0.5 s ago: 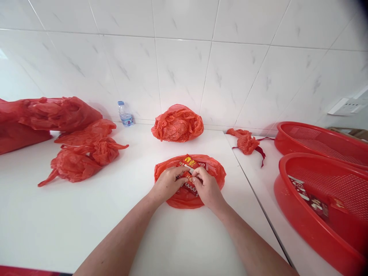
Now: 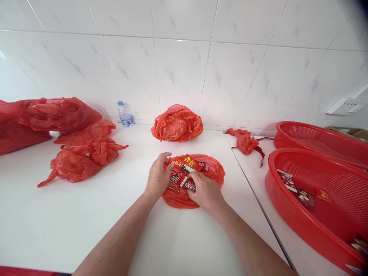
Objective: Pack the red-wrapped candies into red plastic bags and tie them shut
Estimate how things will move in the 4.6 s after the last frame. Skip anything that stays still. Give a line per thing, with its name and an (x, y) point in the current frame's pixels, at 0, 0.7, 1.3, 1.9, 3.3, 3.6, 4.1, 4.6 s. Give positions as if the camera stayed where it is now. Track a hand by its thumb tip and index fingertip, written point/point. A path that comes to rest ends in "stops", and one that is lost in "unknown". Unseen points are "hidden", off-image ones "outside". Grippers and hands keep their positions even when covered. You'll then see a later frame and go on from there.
red plastic bag with candies: (190, 182) (189, 184) (187, 183) (188, 183) (196, 172) (200, 161) (189, 176) (189, 182)
dark red COCO candy packet: (188, 185) (193, 196) (193, 196) (193, 196) hidden hidden hidden hidden
left hand: (170, 164)/(171, 156) (178, 171)/(187, 164) (166, 163)/(169, 157) (161, 160)/(162, 157) (151, 141)/(155, 143) (146, 113)/(149, 115) (153, 181)/(146, 157) (176, 163)/(179, 162)
right hand: (190, 189)/(189, 178) (201, 173)/(201, 177) (203, 174)/(202, 179) (209, 208)/(204, 198) (241, 157)/(250, 131) (256, 148)/(273, 117) (236, 188)/(241, 164) (207, 160)/(202, 158)

